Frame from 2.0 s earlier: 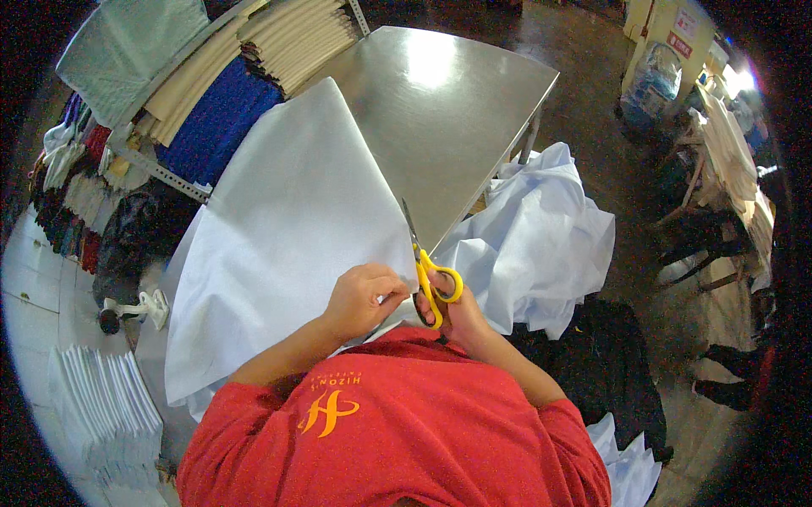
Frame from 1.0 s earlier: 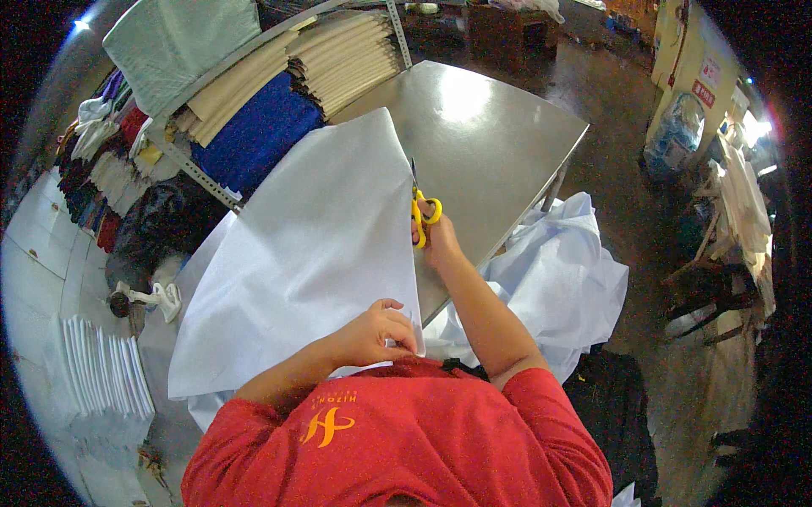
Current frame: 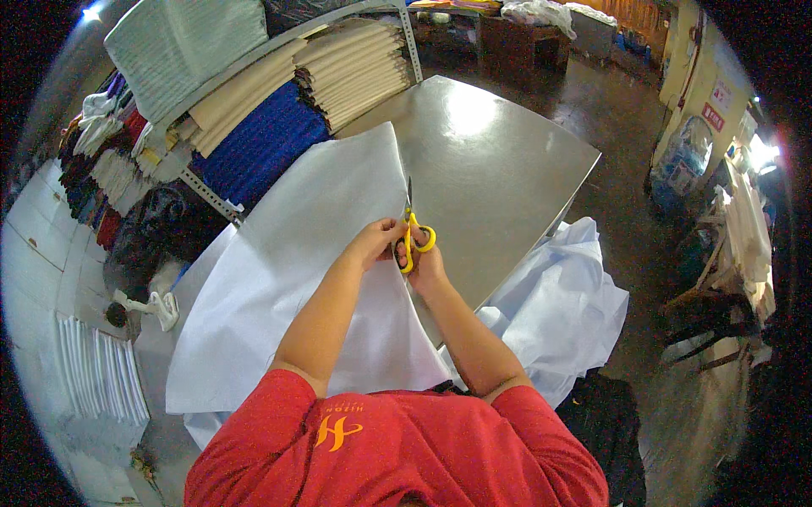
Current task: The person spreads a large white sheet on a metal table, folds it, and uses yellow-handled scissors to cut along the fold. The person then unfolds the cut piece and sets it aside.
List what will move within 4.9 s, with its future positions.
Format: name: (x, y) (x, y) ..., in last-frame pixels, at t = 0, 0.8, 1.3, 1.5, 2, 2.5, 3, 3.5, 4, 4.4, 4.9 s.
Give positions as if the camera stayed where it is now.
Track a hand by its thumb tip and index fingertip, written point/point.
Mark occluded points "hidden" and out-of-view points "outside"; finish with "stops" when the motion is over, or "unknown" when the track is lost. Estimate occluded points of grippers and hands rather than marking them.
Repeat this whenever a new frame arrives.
yellow-handled scissors: (412, 231) (413, 227) (414, 207) (413, 196) (414, 166) (415, 154) (424, 116) (419, 109) (412, 93) (446, 77) (458, 185)
large white sheet: (311, 273) (312, 267) (310, 259) (308, 254) (316, 236) (316, 230) (321, 224) (314, 224) (306, 233) (310, 245) (312, 263)
left hand: (405, 222)/(408, 229) (399, 237)/(400, 238) (396, 247)/(391, 248) (396, 250)/(392, 251) (398, 257)/(396, 256) (396, 264)/(398, 261) (395, 272)/(397, 268) (389, 278)/(394, 271) (385, 287)/(393, 279) (381, 301)/(382, 298) (383, 295)/(377, 285)
right hand: (415, 225)/(405, 234) (413, 226)/(407, 233) (415, 203)/(410, 210) (413, 192)/(408, 198) (413, 160)/(409, 167) (414, 149)/(410, 157) (423, 109)/(420, 116) (420, 101)/(417, 108) (414, 89)/(410, 95) (445, 75)/(441, 80) (455, 184)/(456, 187)

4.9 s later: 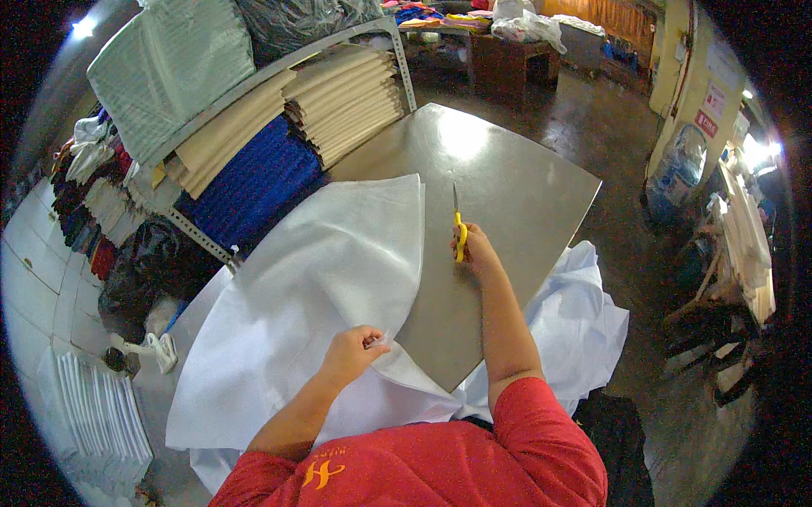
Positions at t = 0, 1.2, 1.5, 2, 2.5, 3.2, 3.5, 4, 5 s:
yellow-handled scissors: (458, 226) (399, 275) (398, 266) (405, 257) (407, 258) (472, 328) (469, 349) (428, 358) (403, 355)
large white sheet: (311, 317) (322, 274) (324, 258) (334, 254) (328, 262) (299, 344) (290, 348) (271, 356) (255, 371)
left hand: (385, 347)/(378, 337) (436, 206)/(444, 192) (400, 212)/(400, 208) (391, 204)/(392, 199) (392, 214)/(391, 210) (412, 286)/(412, 280) (411, 280)/(410, 277) (373, 276)/(372, 278) (350, 290)/(360, 271)
right hand: (455, 226)/(456, 227) (404, 275)/(421, 260) (385, 278)/(401, 264) (392, 271)/(404, 256) (398, 271)/(411, 252) (459, 352)/(471, 323) (457, 371)/(468, 344) (421, 389)/(428, 357) (398, 384)/(403, 352)

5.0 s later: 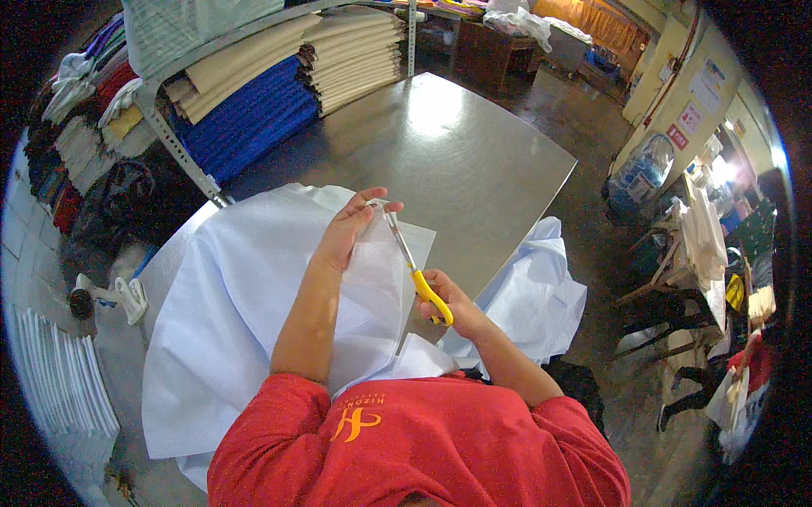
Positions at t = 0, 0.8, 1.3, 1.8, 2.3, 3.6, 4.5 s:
yellow-handled scissors: (419, 279) (412, 269) (413, 270) (414, 273) (415, 273) (451, 257) (446, 259)
left hand: (374, 210)/(386, 193) (378, 226)/(386, 198) (383, 228)/(388, 197) (387, 231)/(389, 195) (382, 235)/(387, 197) (358, 232)/(366, 181) (362, 169)/(366, 161)
right hand: (417, 307)/(416, 278) (412, 295)/(407, 271) (410, 296)/(409, 271) (409, 296)/(410, 273) (410, 298)/(412, 274) (439, 278)/(454, 245) (432, 282)/(445, 255)

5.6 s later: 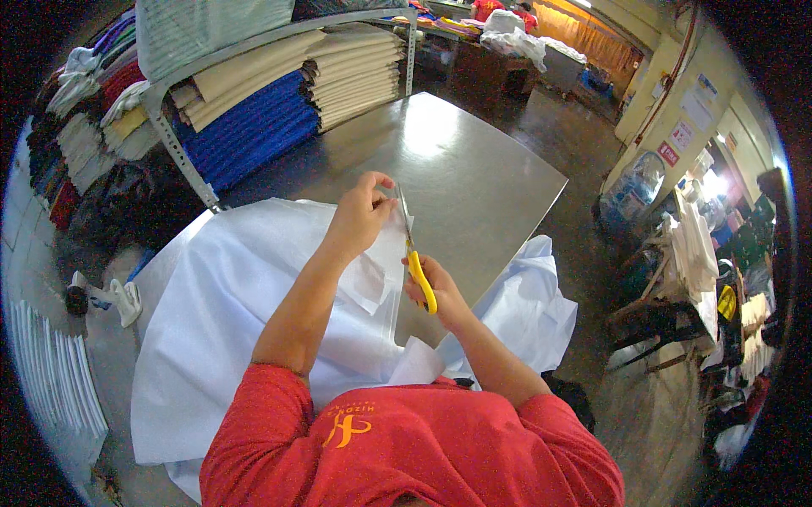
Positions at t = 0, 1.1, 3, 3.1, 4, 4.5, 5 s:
yellow-handled scissors: (415, 260) (446, 251) (470, 187) stops
large white sheet: (260, 304) (249, 300) (298, 340) (313, 338) (440, 398) outside outside
left hand: (392, 202)/(387, 187) (388, 194)/(380, 174) (338, 401)/(330, 395) (363, 388)/(353, 384) (543, 395)/(526, 398) unknown
right hand: (407, 289)/(404, 263) (433, 266)/(440, 249) (460, 233)/(444, 207) (464, 315)/(433, 290) (517, 407)/(508, 394) (500, 331)/(492, 327) (511, 385)/(499, 379)

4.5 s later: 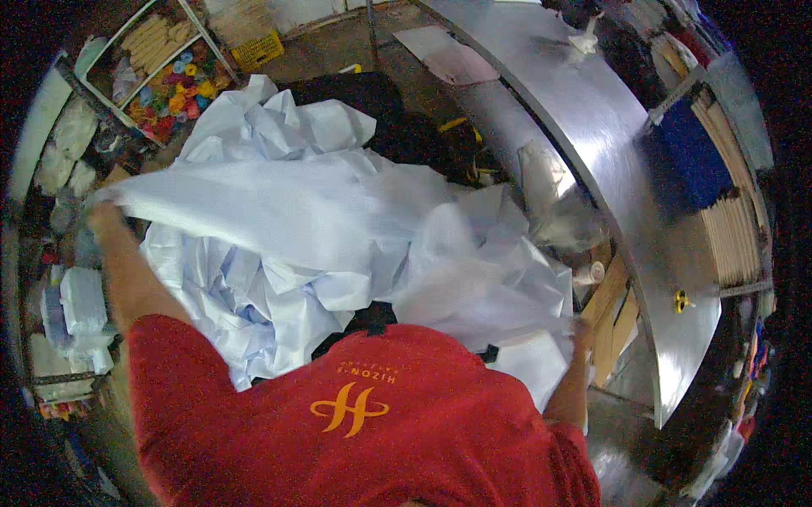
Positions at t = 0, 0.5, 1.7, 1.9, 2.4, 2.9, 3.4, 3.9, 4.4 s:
large white sheet: (343, 228) (396, 245) (489, 270) (506, 265) (577, 423) (558, 321) (573, 305) (586, 356) (594, 375)
left hand: (139, 181)/(132, 175) (288, 188)/(293, 164) (512, 180)/(515, 158) (486, 168)/(482, 149) (459, 292)/(459, 286) (475, 131)/(478, 124) (522, 117)/(519, 112) (547, 204)/(549, 203) (515, 200)/(513, 199)
right hand: (565, 329)/(568, 322) (561, 291)/(568, 281) (551, 316)/(554, 314) (598, 335)/(603, 326) outside (656, 453)/(661, 449) (655, 421)/(657, 418) (650, 501)/(654, 500) (649, 486)/(651, 489)

